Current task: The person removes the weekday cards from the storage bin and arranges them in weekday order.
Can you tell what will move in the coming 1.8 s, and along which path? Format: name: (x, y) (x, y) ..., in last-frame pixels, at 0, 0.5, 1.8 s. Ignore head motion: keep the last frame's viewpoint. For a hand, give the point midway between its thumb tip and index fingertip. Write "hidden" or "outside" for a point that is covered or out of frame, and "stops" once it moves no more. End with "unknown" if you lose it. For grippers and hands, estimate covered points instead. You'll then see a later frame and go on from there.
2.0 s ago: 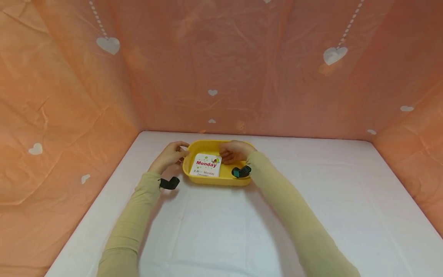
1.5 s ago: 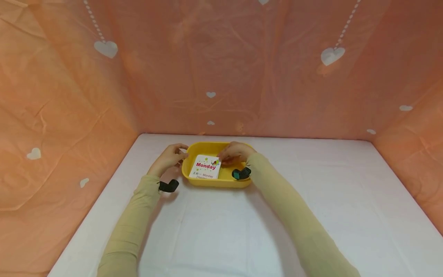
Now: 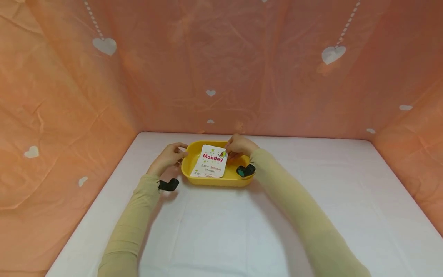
white Monday card: (212, 161) (220, 159) (254, 145)
right hand: (222, 152) (230, 151) (262, 134)

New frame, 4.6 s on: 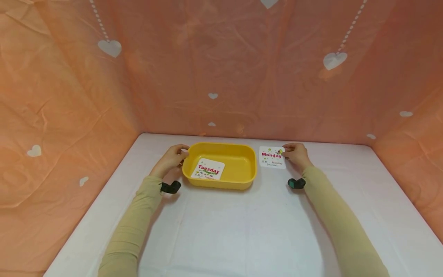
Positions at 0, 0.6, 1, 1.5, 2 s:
right hand: (280, 151) (279, 152) (282, 148) (281, 144) (265, 137)

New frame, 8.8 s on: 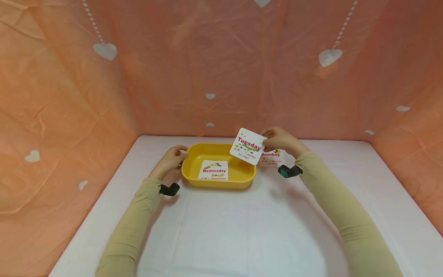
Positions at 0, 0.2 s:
white Tuesday card: (248, 146) (257, 144)
right hand: (258, 141) (267, 139)

